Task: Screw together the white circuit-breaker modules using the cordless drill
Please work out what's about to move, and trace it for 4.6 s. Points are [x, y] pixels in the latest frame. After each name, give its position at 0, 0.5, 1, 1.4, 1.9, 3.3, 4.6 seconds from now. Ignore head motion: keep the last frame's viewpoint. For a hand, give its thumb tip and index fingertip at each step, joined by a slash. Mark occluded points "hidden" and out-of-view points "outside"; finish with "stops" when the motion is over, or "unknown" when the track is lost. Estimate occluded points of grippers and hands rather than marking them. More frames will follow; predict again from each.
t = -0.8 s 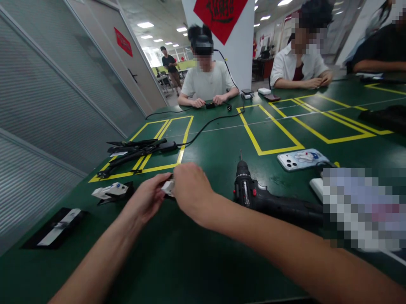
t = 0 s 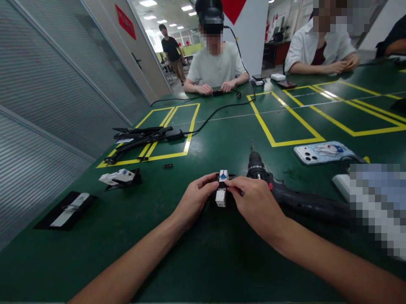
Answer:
white circuit-breaker module on black base: [222, 189] [223, 190] [223, 191] [227, 192] [228, 191] [224, 192] [229, 183]
left hand: [219, 182]/[222, 173] [218, 183]/[218, 174] [219, 183]/[218, 175] [221, 186]/[222, 186] [222, 193]/[223, 189] [219, 188]/[219, 189] [232, 172]/[240, 172]
right hand: [230, 188]/[223, 186] [235, 189]/[223, 187] [233, 194]/[222, 189] [239, 191]/[226, 185] [241, 190]/[229, 184] [236, 194]/[226, 191] [241, 183]/[232, 176]

